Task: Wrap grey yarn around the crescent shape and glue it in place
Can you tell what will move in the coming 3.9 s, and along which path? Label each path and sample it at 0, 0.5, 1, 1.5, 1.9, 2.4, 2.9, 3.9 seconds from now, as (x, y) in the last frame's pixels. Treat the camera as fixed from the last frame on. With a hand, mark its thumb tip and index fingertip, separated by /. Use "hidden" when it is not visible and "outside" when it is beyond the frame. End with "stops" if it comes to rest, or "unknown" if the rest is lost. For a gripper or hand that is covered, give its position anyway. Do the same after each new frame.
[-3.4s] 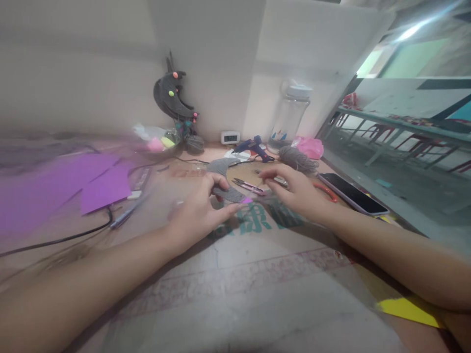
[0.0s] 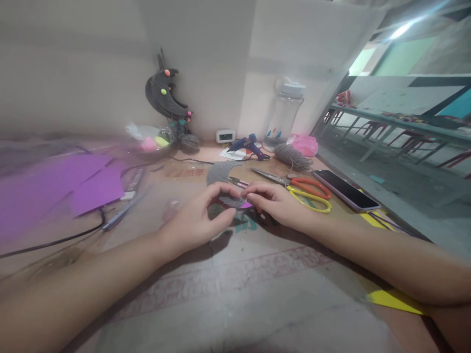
grey yarn-wrapped crescent: (217, 181) (219, 179) (223, 181) (227, 185) (228, 186) (233, 187) (227, 182) (225, 186)
small thread snips: (242, 183) (242, 183) (242, 183) (242, 183) (242, 183) (254, 189) (268, 194) (252, 205)
left hand: (234, 206)/(239, 198) (228, 198)/(234, 183) (231, 206)/(241, 189) (237, 196)/(234, 182) (237, 196)/(237, 195) (240, 204)/(240, 208) (237, 197)/(239, 197) (238, 202)/(235, 205)
right hand: (246, 195)/(242, 199) (249, 195)/(242, 190) (244, 203)/(246, 210) (243, 205)/(243, 207) (250, 185)/(246, 181) (257, 177)/(253, 176) (276, 189)/(261, 179) (259, 205)/(249, 200)

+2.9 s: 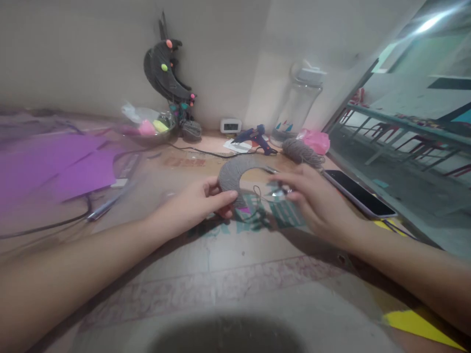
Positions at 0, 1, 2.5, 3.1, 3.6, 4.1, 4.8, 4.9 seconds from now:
grey yarn-wrapped crescent: (230, 176) (228, 180) (230, 182) (230, 180) (231, 177) (243, 189) (250, 189) (250, 189)
small thread snips: (278, 194) (257, 204) (256, 206) (272, 189) (259, 185) hidden hidden hidden
left hand: (241, 194)/(242, 194) (241, 199)/(238, 202) (243, 201)/(240, 203) (243, 200)/(241, 202) (241, 194)/(242, 200) (243, 193)/(239, 214) (248, 208)/(240, 218) (246, 206)/(240, 218)
right hand: (288, 188)/(269, 176) (265, 205)/(253, 198) (262, 209)/(253, 200) (274, 196)/(260, 185) (271, 182)/(261, 169) (247, 203)/(250, 213) (250, 203)/(260, 214) (251, 203)/(260, 213)

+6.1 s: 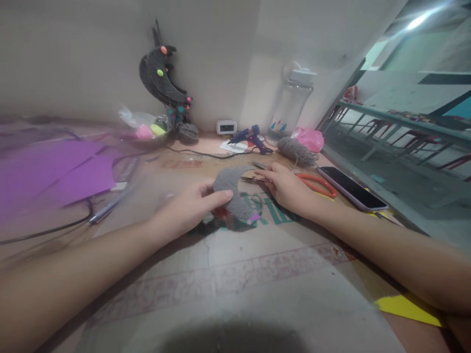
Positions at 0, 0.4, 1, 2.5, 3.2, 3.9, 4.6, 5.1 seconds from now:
grey yarn-wrapped crescent: (229, 190) (226, 185) (218, 179) (225, 188) (226, 185) (240, 188) stops
small thread snips: (254, 179) (280, 160) (255, 208) (244, 215) (261, 198) (273, 201) stops
left hand: (234, 193)/(232, 201) (231, 183)/(229, 199) (224, 177)/(221, 193) (232, 189)/(225, 207) (233, 186)/(228, 204) (241, 201)/(237, 218) (242, 199)/(236, 217) (246, 212)/(238, 219)
right hand: (263, 181)/(253, 177) (278, 172)/(273, 171) (260, 209)/(253, 196) (258, 221)/(246, 208) (259, 206)/(251, 193) (250, 206)/(257, 217) stops

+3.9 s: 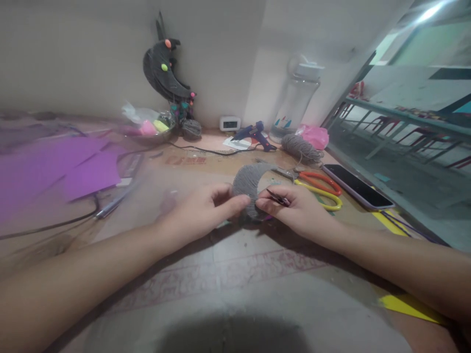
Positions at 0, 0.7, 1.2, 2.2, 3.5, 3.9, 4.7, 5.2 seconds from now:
small thread snips: (278, 198) (279, 197) (280, 197) (272, 203) (259, 207) stops
left hand: (246, 198)/(241, 215) (247, 196)/(241, 214) (251, 208)/(243, 215) (245, 197)/(237, 214) stops
right hand: (255, 202)/(262, 214) (256, 200)/(263, 212) (256, 200)/(263, 212) (273, 208)/(260, 194) (268, 206)/(259, 201) (269, 206)/(260, 204) (266, 205)/(259, 201) (268, 205)/(259, 199)

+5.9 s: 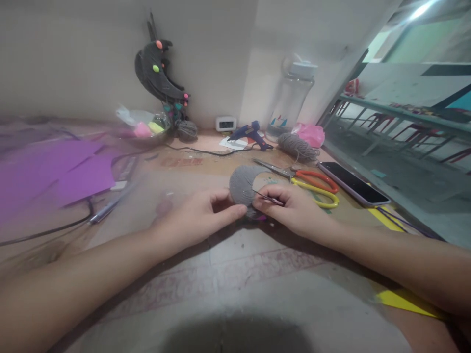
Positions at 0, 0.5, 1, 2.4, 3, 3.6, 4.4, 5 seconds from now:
grey yarn-wrapped crescent: (241, 184) (238, 184) (235, 182) (232, 180) (230, 183) (232, 183) (231, 177) (232, 183)
small thread snips: (269, 198) (267, 201) (267, 201) (262, 201) (257, 200) (257, 202) (261, 202) (261, 203)
left hand: (247, 207)/(239, 219) (244, 204)/(239, 216) (245, 206)/(241, 215) (240, 203)/(240, 207) (239, 203)/(238, 210) (241, 204)/(239, 210) (237, 203)/(237, 205) (236, 206)/(238, 208)
right hand: (252, 203)/(258, 213) (248, 207)/(252, 215) (252, 207)/(250, 211) (263, 208)/(254, 198) (261, 204)/(255, 197) (260, 207)/(255, 199) stops

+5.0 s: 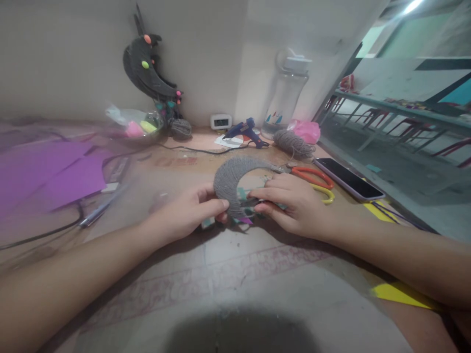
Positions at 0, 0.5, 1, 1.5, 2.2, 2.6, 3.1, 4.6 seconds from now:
grey yarn-wrapped crescent: (226, 181) (226, 181) (227, 182) (224, 177) (219, 165) (219, 187) (201, 170) (195, 160)
small thread snips: (254, 202) (256, 201) (252, 201) (263, 180) (245, 178) (245, 178) (245, 178) hidden
dark blue hot glue gun: (244, 129) (244, 129) (244, 129) (244, 129) (244, 129) (244, 129) (244, 129) (276, 176)
left hand: (230, 205)/(233, 206) (231, 204)/(233, 207) (231, 204)/(232, 208) (230, 197)/(227, 203) (234, 190)/(227, 194) (234, 189)/(228, 179) (222, 175)/(218, 193) (218, 172)/(215, 186)
right hand: (255, 209)/(249, 200) (257, 208)/(250, 199) (256, 207)/(251, 199) (262, 187)/(255, 179) (247, 202)/(249, 197) (240, 208)/(248, 211) (263, 166)/(262, 168) (262, 189)/(264, 187)

